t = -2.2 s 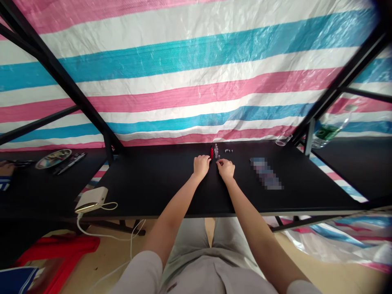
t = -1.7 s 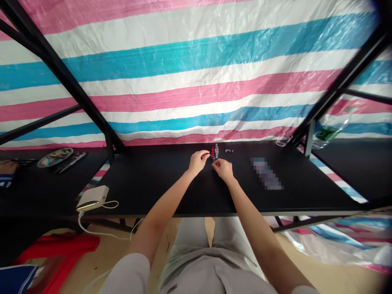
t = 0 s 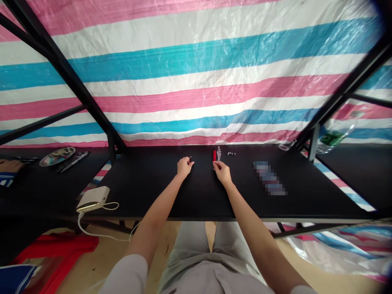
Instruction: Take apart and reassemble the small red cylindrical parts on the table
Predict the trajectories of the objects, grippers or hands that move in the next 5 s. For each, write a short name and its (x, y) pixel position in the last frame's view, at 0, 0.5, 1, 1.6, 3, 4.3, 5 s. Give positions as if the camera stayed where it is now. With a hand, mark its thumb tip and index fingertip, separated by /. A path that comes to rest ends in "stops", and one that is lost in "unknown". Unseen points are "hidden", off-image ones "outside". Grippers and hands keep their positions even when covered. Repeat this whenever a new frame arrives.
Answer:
small red cylindrical part: hidden hidden hidden (212, 156) (202, 164) (211, 164) (211, 161)
left hand: (193, 163)/(191, 165) (193, 162)/(191, 163) (208, 165)/(211, 156) (211, 161)/(213, 158) (199, 165)/(199, 165) (206, 171)/(209, 161) (193, 164)/(189, 160)

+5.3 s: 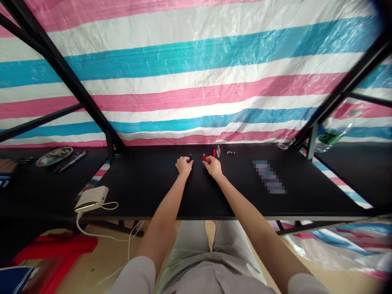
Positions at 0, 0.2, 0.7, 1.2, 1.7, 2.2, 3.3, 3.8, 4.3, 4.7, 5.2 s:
small red cylindrical part: hidden hidden hidden hidden (214, 155) (214, 154) (203, 159) (202, 159) (210, 159) (209, 159) (201, 155)
left hand: (192, 161)/(190, 160) (193, 160)/(191, 160) (193, 160)/(191, 159) (193, 163)/(192, 163) (214, 163)/(215, 152) (211, 158)/(213, 158) (201, 161)/(200, 162) (199, 161)/(199, 161) (208, 166)/(208, 156) (199, 165)/(202, 160) (193, 165)/(195, 161)
right hand: (204, 162)/(205, 161) (199, 160)/(200, 160) (197, 160)/(198, 159) (199, 161)/(200, 161) (220, 162)/(219, 159) (217, 162)/(217, 158) (215, 163)/(214, 159) (213, 164)/(211, 159) (213, 164)/(213, 158) (209, 163)/(209, 161) (200, 159)/(201, 160)

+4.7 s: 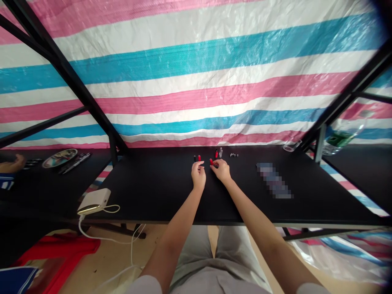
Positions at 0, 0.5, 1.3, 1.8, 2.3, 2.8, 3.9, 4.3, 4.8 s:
small red cylindrical part: (211, 162) (204, 158) stops
small red cylindrical part: (217, 154) (217, 154) (217, 154) (216, 152) (216, 154) (208, 165) (203, 161) (203, 161) (208, 162)
left hand: (202, 168)/(204, 163) (196, 168)/(197, 164) (202, 168)/(204, 163) (219, 163)/(218, 150) (218, 158)/(220, 158) (207, 166)/(206, 165) (201, 164)/(199, 163) (200, 164)/(199, 163) (208, 168)/(206, 159)
right hand: (212, 165)/(212, 164) (203, 162)/(204, 162) (215, 159)/(214, 158) (228, 162)/(227, 159) (228, 162)/(226, 160) (217, 163)/(217, 157) (214, 165)/(212, 161) stops

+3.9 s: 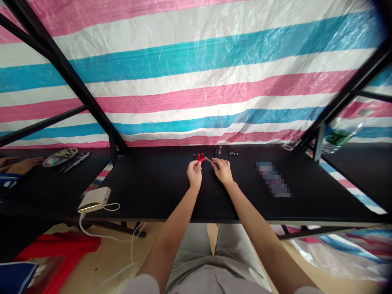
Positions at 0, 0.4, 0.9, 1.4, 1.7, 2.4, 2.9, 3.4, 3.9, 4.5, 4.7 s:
small red cylindrical part: (203, 159) (202, 159) (208, 161) (211, 158) (208, 157) stops
small black cylindrical part: (216, 152) (216, 152) (216, 152) (216, 152) (216, 152) (216, 152) (215, 151) (215, 163) (209, 166) (210, 163) (209, 163)
left hand: (200, 162)/(199, 162) (199, 162)/(198, 162) (207, 167)/(205, 158) (203, 166)/(204, 161) (201, 166)/(203, 162) (200, 167)/(203, 162) (200, 167)/(202, 162) (206, 168)/(207, 159) (207, 167)/(207, 164) stops
right hand: (213, 164)/(212, 160) (213, 164)/(211, 159) (212, 165)/(211, 159) (211, 162)/(212, 161) (207, 160)/(208, 160) (218, 152)/(222, 147) (213, 154)/(216, 152) (214, 165)/(216, 167) (211, 168)/(211, 167) (217, 164)/(215, 162) (217, 164)/(215, 162)

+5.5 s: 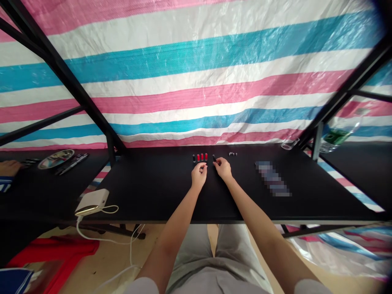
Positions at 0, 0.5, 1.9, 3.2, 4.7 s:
small black cylindrical part: (214, 158) (213, 157) (213, 157) (211, 160) (206, 163)

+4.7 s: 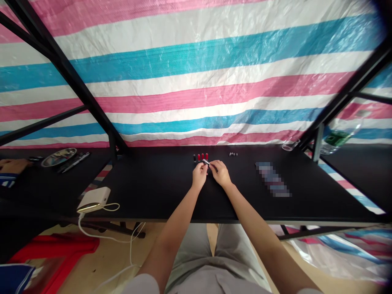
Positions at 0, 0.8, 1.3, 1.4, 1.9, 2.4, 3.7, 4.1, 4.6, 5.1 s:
small red cylindrical part: (207, 156) (207, 156) (207, 156) (207, 156) (207, 156) (207, 156) (209, 165) (209, 165) (206, 165) (205, 163)
small black cylindrical part: (206, 163) (218, 153) stops
right hand: (212, 166)/(208, 164) (217, 156)/(218, 156) (217, 152)/(218, 151) (218, 152)/(218, 151) (219, 153)/(220, 151) (219, 154)/(221, 150) (214, 163)/(213, 165) (213, 163)/(212, 169) (211, 166)/(209, 165) (211, 166)/(208, 164)

